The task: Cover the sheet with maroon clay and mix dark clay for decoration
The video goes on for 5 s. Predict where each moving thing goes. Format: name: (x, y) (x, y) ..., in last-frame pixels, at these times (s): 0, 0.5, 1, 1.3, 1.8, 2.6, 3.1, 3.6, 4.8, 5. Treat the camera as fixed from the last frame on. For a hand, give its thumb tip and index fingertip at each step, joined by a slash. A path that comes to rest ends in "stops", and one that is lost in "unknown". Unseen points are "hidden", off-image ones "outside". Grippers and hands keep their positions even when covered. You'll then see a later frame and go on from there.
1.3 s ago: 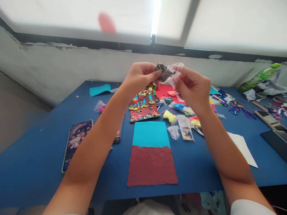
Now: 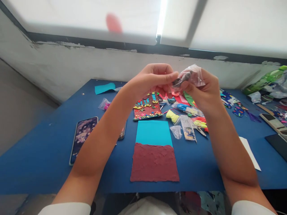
small clear plastic bag: (191, 76) (186, 78) (186, 71) (194, 68) (193, 70) (198, 72) (184, 73) (214, 64) (203, 59) (203, 57)
lump of dark clay: (181, 80) (188, 79) (184, 76) (194, 68) (194, 71) (202, 65) (188, 68) (223, 59) (206, 56) (209, 52)
left hand: (180, 76)/(174, 83) (184, 80)/(183, 78) (178, 73)/(178, 73) (184, 86)/(184, 84) (186, 78)/(180, 84) (185, 79)/(183, 84) (176, 71)/(167, 84) (195, 88)/(204, 82) (189, 73)/(184, 83) (196, 75)/(191, 84)
right hand: (180, 84)/(179, 83) (191, 76)/(175, 76) (178, 85)/(181, 73) (186, 72)/(190, 74) (201, 70)/(198, 70) (196, 72)/(201, 81) (182, 81)/(185, 84) (206, 70)/(217, 77) (203, 76)/(207, 81) (203, 69)/(210, 78)

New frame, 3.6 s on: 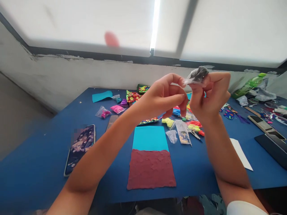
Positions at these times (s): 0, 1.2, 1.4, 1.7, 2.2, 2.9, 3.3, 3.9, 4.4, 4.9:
small clear plastic bag: (194, 78) (183, 74) (183, 73) (181, 79) (173, 78) (179, 80) (177, 84) (174, 86) (172, 80) (172, 82)
lump of dark clay: (199, 74) (185, 72) (186, 70) (185, 75) (175, 75) (178, 74) (177, 76) (176, 79) (171, 73) (173, 77)
left hand: (180, 96)/(187, 92) (175, 84)/(171, 93) (179, 87)/(175, 94) (176, 82)/(170, 94) (169, 79)/(156, 95) (176, 89)/(178, 94) (174, 87)/(175, 94) (170, 86)/(169, 93) (171, 84)/(173, 89) (172, 90)/(174, 95)
right hand: (188, 82)/(199, 87) (184, 88)/(188, 92) (183, 82)/(191, 89) (181, 83)/(189, 97) (176, 90)/(175, 92) (189, 85)/(185, 88) (184, 83)/(183, 81) (183, 83)/(187, 86) (174, 85)/(174, 82) (170, 91)/(172, 89)

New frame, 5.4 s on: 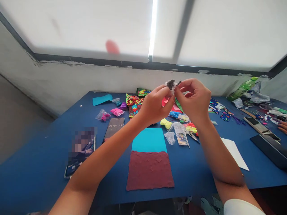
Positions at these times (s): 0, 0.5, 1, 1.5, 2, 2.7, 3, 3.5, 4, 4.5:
small clear plastic bag: (172, 87) (170, 89) (163, 86) (160, 90) (157, 89) (161, 94) (160, 92) (163, 91) (164, 93) (160, 94)
lump of dark clay: (171, 84) (170, 82) (167, 85) (164, 88) (164, 88) (166, 90) (168, 89) (172, 91) (172, 88) (168, 93)
left hand: (173, 96)/(169, 103) (167, 89)/(162, 98) (158, 88)/(160, 92) (167, 89)/(158, 98) (156, 85)/(158, 90) (162, 86)/(161, 93) (159, 88)/(161, 92) (164, 89)/(164, 96) (161, 89)/(161, 94) (158, 91)/(163, 90)
right hand: (174, 88)/(178, 90) (172, 88)/(176, 86) (178, 82)/(181, 85) (166, 93)/(166, 88) (173, 84)/(174, 81) (163, 94)/(161, 86) (168, 88)/(164, 86) (163, 92)/(165, 89) (172, 86)/(167, 91) (163, 94)/(166, 95)

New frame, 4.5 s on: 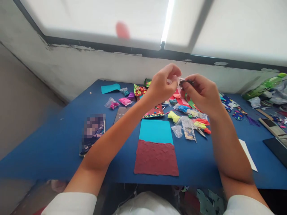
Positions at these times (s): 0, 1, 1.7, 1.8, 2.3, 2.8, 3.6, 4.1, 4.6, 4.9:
small clear plastic bag: (178, 82) (168, 135) (173, 127) (173, 128) (176, 132) (165, 138) (165, 138) (160, 140) (156, 130) (159, 129)
lump of dark clay: (186, 83) (173, 130) (181, 125) (181, 125) (182, 127) (182, 126) (178, 128) (183, 129) (174, 134) (173, 135)
left hand: (173, 80)/(179, 79) (87, 136)/(89, 138) (81, 117)/(88, 125) (82, 117)/(90, 126) (87, 120)/(91, 130) (88, 122)/(96, 129) (87, 118)/(96, 126) (151, 141)/(157, 139) (154, 135)/(151, 136) (160, 130)/(156, 135)
right hand: (180, 83)/(182, 85) (171, 124)/(172, 132) (181, 119)/(179, 125) (181, 119)/(179, 126) (180, 119)/(179, 125) (178, 119)/(178, 125) (176, 124)/(170, 125) (185, 119)/(180, 135) (178, 131)/(170, 140) (174, 133)/(176, 145)

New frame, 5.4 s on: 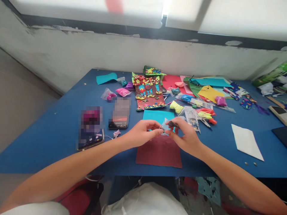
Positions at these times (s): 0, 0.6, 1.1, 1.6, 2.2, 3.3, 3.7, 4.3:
small clear plastic bag: (165, 126) (166, 134) (164, 132) (167, 127) (163, 130) (164, 129) stops
lump of dark clay: (172, 124) (176, 127) (171, 131) (180, 124) (170, 132) (180, 123) (179, 122) (188, 121)
right hand: (166, 130)/(167, 128) (169, 130)/(169, 133) (167, 133)/(172, 140) (176, 130)/(174, 130) (170, 134)/(170, 140) (168, 131)/(174, 129) (167, 131)/(172, 127) (172, 129)/(179, 127)

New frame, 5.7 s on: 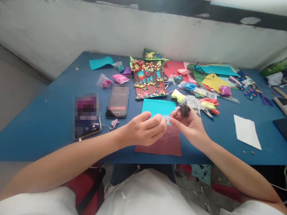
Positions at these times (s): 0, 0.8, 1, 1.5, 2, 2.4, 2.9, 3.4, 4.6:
small clear plastic bag: (167, 121) (166, 124) (166, 125) (164, 120) (163, 122) (159, 119) (108, 84) (104, 82) (104, 82)
lump of dark clay: (185, 111) (190, 109) (182, 114) (188, 116) (188, 123) (192, 109) (174, 113) (177, 114) (155, 120)
left hand: (164, 125)/(163, 131) (164, 120)/(162, 128) (163, 121)/(162, 127) (160, 117)/(162, 122) (159, 117)/(162, 123) (157, 113)/(155, 120) (108, 77)/(106, 81) (91, 102)/(87, 88) (165, 121)/(156, 134)
right hand: (170, 120)/(179, 117) (190, 113)/(181, 111) (179, 119)/(171, 118) (179, 119)/(173, 115) (176, 123)/(171, 122) (186, 113)/(186, 120) (172, 117)/(175, 129) (177, 118)/(180, 131) (161, 134)/(151, 116)

